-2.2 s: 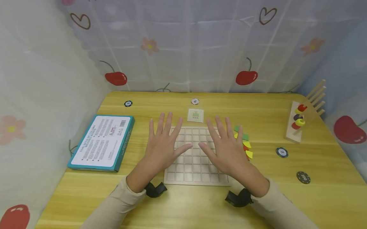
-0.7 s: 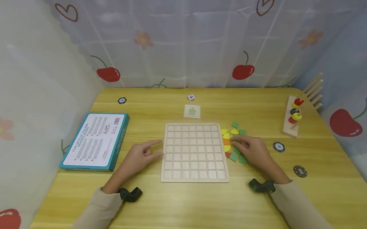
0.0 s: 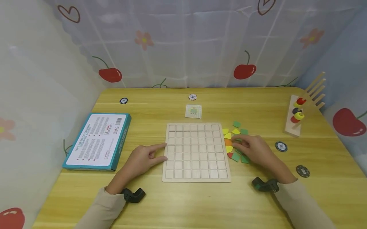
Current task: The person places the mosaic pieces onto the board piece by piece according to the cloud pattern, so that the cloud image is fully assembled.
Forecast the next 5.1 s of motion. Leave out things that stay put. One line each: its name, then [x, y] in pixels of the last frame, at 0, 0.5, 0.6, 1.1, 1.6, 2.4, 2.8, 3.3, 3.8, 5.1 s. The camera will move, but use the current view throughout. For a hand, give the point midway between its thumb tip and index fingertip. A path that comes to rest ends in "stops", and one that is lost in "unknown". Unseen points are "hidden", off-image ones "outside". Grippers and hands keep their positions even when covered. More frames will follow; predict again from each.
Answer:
orange square tile: [228, 142] [228, 142] [228, 142] [217, 134] [194, 134] stops
right hand: [233, 143] [232, 143] [233, 143] [221, 136] [198, 133] [204, 129] [239, 136] [246, 148] [249, 149] [251, 144]

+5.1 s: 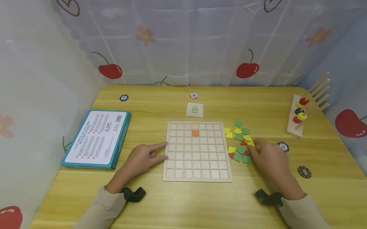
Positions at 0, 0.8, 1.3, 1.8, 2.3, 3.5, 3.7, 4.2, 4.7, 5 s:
yellow quarter-circle tile: [251, 144] [205, 134] [202, 132] stops
yellow quarter-circle tile: [247, 137] [247, 137] [247, 137] [247, 137] [246, 137] [252, 141] [253, 141] [251, 139] [228, 138] [212, 140]
right hand: [253, 144] [208, 135] [204, 132] [212, 130] [251, 136] [255, 139] [256, 142] [254, 142] [230, 141] [215, 142]

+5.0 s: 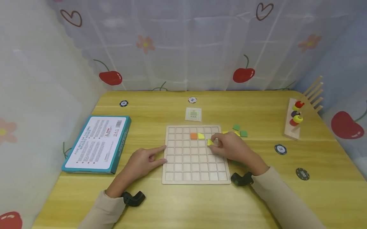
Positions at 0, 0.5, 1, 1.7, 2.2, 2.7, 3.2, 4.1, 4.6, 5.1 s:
yellow quarter-circle tile: [227, 138] [227, 138] [227, 138] [227, 138] [228, 139] [229, 140] [230, 142] [216, 149] [211, 150] [210, 150]
right hand: [214, 145] [213, 144] [217, 141] [230, 140] [231, 142] [231, 142] [230, 144] [218, 151] [213, 152] [220, 144]

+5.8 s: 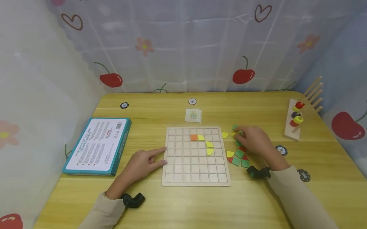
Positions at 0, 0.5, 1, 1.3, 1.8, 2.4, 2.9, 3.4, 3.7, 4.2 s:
yellow quarter-circle tile: [235, 134] [233, 136] [231, 134] [209, 133] [187, 137] stops
right hand: [235, 134] [235, 134] [232, 136] [210, 135] [188, 138] [190, 136] [224, 136] [229, 138] stops

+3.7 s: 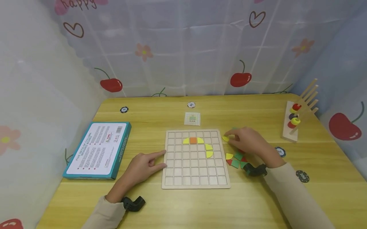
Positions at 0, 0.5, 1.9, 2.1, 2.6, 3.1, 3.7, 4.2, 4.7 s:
yellow quarter-circle tile: [226, 139] [225, 137] [181, 149] stops
right hand: [228, 139] [226, 140] [182, 149] [181, 148] [180, 148] [179, 147] [178, 148] [179, 147] [183, 141]

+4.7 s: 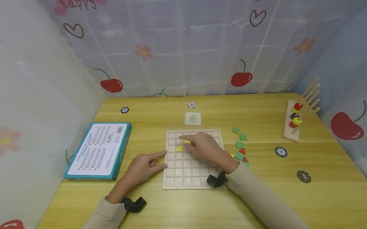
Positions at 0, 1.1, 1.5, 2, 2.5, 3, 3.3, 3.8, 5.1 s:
yellow quarter-circle tile: [232, 155] [231, 148] [230, 146] [230, 146] [197, 153] [180, 155] stops
right hand: [184, 142] [231, 148] [231, 146] [230, 147] [198, 154] [180, 156] [179, 155] [184, 151] [238, 164]

